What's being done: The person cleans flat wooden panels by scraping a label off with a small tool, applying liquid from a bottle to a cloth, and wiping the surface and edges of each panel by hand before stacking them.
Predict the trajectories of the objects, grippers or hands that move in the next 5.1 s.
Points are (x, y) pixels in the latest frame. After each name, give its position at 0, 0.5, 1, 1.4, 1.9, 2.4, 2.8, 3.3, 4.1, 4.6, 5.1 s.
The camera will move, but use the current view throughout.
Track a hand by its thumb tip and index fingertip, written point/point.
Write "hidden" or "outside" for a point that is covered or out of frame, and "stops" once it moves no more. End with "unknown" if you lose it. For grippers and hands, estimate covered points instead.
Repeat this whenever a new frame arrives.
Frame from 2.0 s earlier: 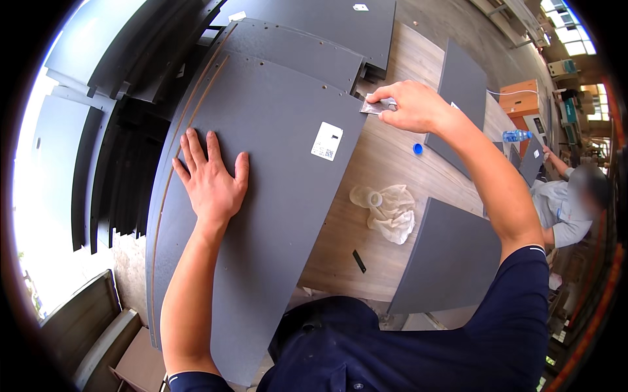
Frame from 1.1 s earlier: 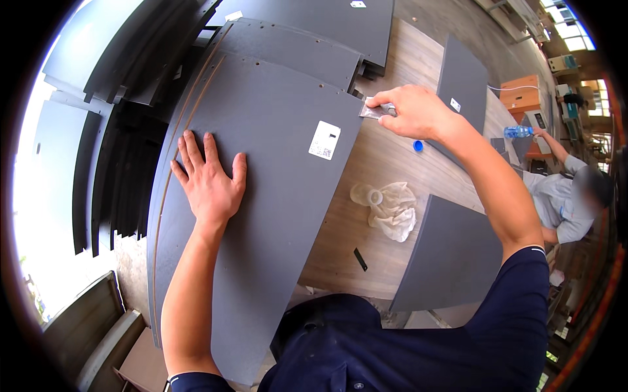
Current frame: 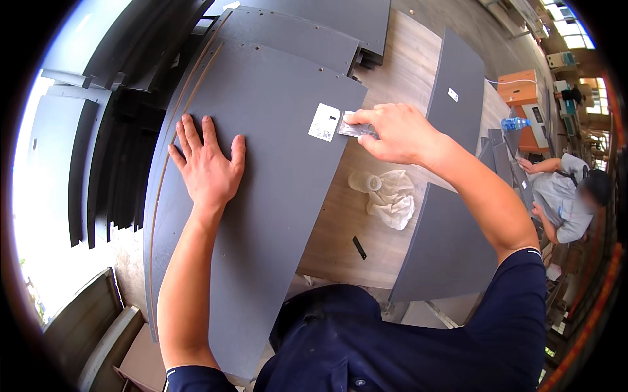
long gray grooved panel: (250, 184) (250, 184) (238, 181) (234, 181) (245, 176) (236, 186) stops
slotted metal scraper blade: (357, 126) (359, 138) (434, 166) (369, 253) (382, 256) stops
white cloth: (394, 199) (394, 199) (394, 199) (394, 199) (394, 199) (403, 205) (402, 220) (382, 247) (343, 156) (351, 152) (363, 121)
left hand: (235, 137)/(200, 118) (236, 137)/(201, 118) (319, 137)/(306, 98) (369, 155)/(356, 113) (318, 170)/(312, 138) (353, 201)/(359, 172) (387, 213)/(384, 208) (380, 235)/(376, 195) (270, 155)/(266, 143) (275, 160)/(270, 149) (274, 164)/(269, 152)
right hand: (371, 138)/(355, 124) (368, 145)/(355, 131) (428, 172)/(427, 145) (363, 262)/(372, 248) (386, 218)/(395, 201) (414, 205)/(410, 191) (435, 230)/(422, 199) (402, 236)/(404, 225) (344, 137)/(348, 141) (350, 130)/(360, 137) (362, 103)/(371, 111)

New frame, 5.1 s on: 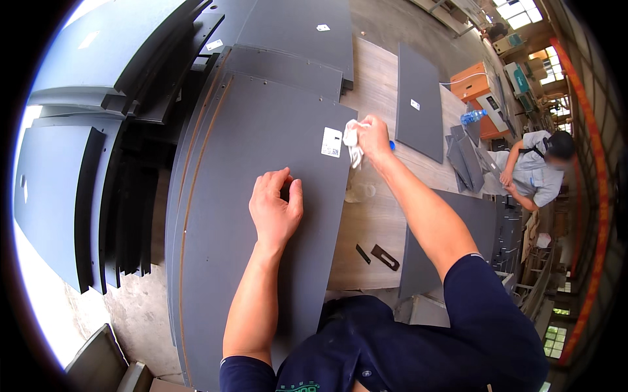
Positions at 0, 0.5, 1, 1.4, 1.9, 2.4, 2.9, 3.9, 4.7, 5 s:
long gray grooved panel: (261, 208) (261, 208) (261, 208) (261, 208) (261, 208) (261, 208) (261, 208) (254, 302) (261, 305) (262, 297)
white cloth: (352, 140) (362, 126) (351, 120) (357, 142) (363, 142) (349, 311) (311, 178) (297, 372) (354, 242) (334, 237)
left hand: (294, 182)/(288, 173) (297, 181)/(291, 172) (295, 184)/(290, 175) (295, 182)/(291, 174) (292, 178)/(287, 170) (336, 231)/(324, 199) (286, 342)/(251, 336) (256, 378)/(268, 375) (284, 383)/(281, 380) outside/(275, 385)
right hand: (350, 124)/(358, 131) (354, 110)/(364, 114) (338, 103)/(351, 105) (344, 128)/(356, 126) (354, 129)/(365, 129) (342, 308)/(350, 303) (315, 174)/(314, 167) (307, 381)/(298, 385) (356, 251)/(360, 232) (378, 256)/(382, 242)

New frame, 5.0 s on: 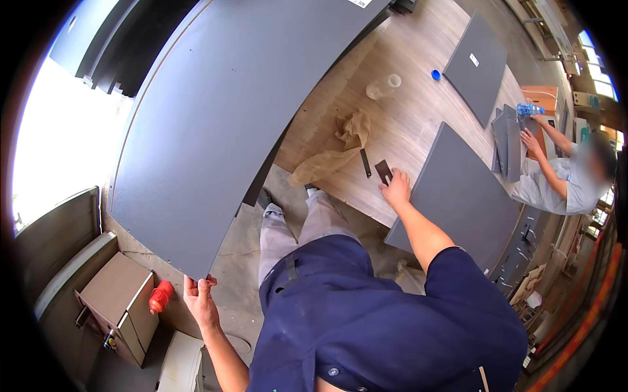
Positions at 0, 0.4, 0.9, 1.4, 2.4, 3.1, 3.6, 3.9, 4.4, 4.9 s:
long gray grooved panel: (221, 103) (218, 124) (217, 120) (207, 118) (200, 125) (198, 128) (198, 131) (199, 132) (221, 117) (225, 88)
slotted metal scraper blade: (386, 173) (375, 171) (210, 257) (200, 281) (206, 275) (207, 273) (217, 266) (261, 252) (354, 181) (391, 167)
left hand: (203, 277)/(199, 265) (217, 277)/(201, 264) (226, 260)/(220, 255) (225, 259)/(221, 256) (224, 258)/(220, 256) (227, 257)/(221, 253) (228, 257)/(219, 253) (224, 261)/(225, 255) (213, 263)/(210, 254) (196, 280)/(179, 272)
right hand: (383, 184)/(393, 171) (380, 172)/(373, 160) (247, 236)/(230, 232) (232, 263)/(215, 260) (235, 261)/(216, 261) (233, 264)/(213, 263) (240, 259)/(222, 256) (291, 256)/(253, 242) (359, 192)/(351, 165) (356, 149)/(365, 126)

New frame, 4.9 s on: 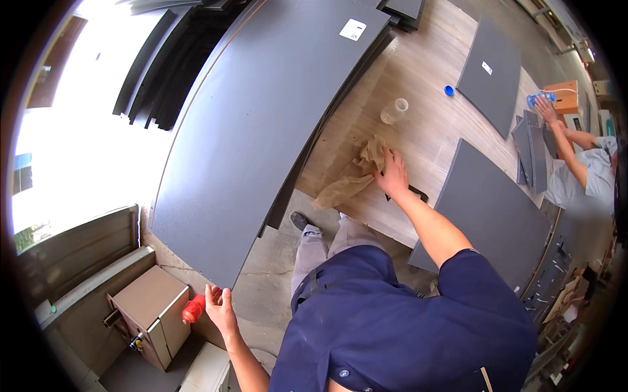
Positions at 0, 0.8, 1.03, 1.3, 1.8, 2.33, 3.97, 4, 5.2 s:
long gray grooved panel: (250, 122) (237, 145) (237, 145) (237, 145) (237, 145) (237, 145) (237, 145) (237, 145) (224, 151)
white cloth: (365, 165) (291, 249) (281, 274) (280, 286) (257, 275) (274, 253) (276, 240) (275, 240) (278, 245)
left hand: (224, 290)/(210, 282) (265, 259)/(269, 246) (261, 288)/(266, 279) (264, 301)/(276, 282) (226, 158)/(224, 129) (233, 158)/(231, 129) unknown
right hand: (376, 173)/(383, 150) (284, 279)/(277, 265) (269, 308)/(282, 273) (269, 305)/(275, 285) (247, 279)/(256, 280) (258, 266)/(264, 273) (259, 260)/(264, 264) (261, 255)/(266, 260) (259, 249)/(262, 246)

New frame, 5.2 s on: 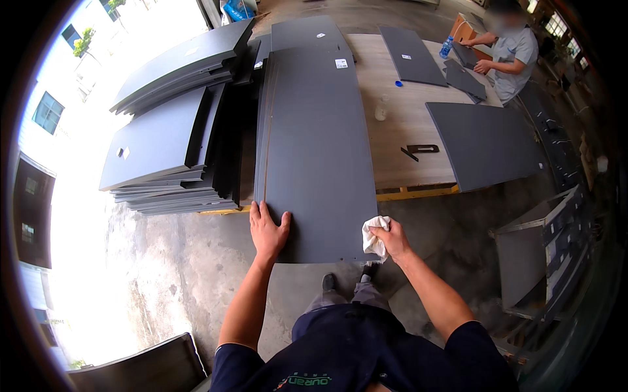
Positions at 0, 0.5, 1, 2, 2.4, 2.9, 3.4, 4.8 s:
long gray grooved panel: (319, 147) (358, 147) (258, 152) (296, 150) (296, 137) (302, 120) (313, 131) (316, 143)
white cloth: (375, 237) (420, 252) (392, 256) (418, 221) (398, 109) (377, 108) (394, 111) (338, 127)
left hand: (286, 213)/(262, 201) (343, 233)/(328, 229) (212, 142)/(203, 159) (227, 181)/(230, 201) (291, 162)/(264, 161) (360, 145)/(336, 131) (374, 167)/(353, 150) (278, 154)/(256, 156)
right hand: (371, 227)/(370, 226) (416, 239)/(419, 236) (387, 251)/(380, 228) (420, 227)/(409, 218) (402, 108)/(399, 98) (378, 111)/(376, 105) (392, 106)/(391, 109) (336, 144)/(320, 127)

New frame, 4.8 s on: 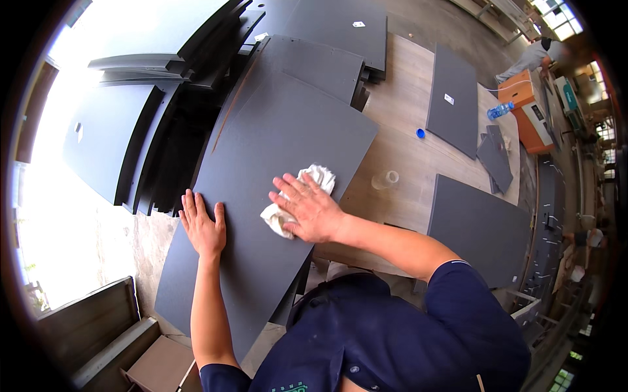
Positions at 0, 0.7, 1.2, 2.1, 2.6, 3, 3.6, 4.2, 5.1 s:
long gray grooved panel: (267, 201) (267, 201) (267, 201) (267, 201) (267, 201) (257, 224) (242, 251) (242, 246) (257, 236)
white cloth: (297, 201) (306, 132) (237, 185) (368, 132) (213, 169) (259, 114) (218, 192) (264, 287) (250, 252)
left hand: (218, 204)/(195, 193) (219, 203)/(197, 192) (216, 212)/(197, 198) (216, 213)/(193, 202) (214, 210)/(192, 198) (185, 314)/(183, 315) (192, 308)/(193, 302) (184, 314)/(185, 305) (179, 310)/(181, 302)
right hand: (284, 226)/(274, 194) (284, 149)/(288, 117) (234, 184)/(222, 161) (366, 137)/(364, 111) (204, 200)/(189, 179) (246, 124)/(242, 100) (208, 207)/(198, 183) (263, 302)/(246, 278) (238, 269)/(231, 242)

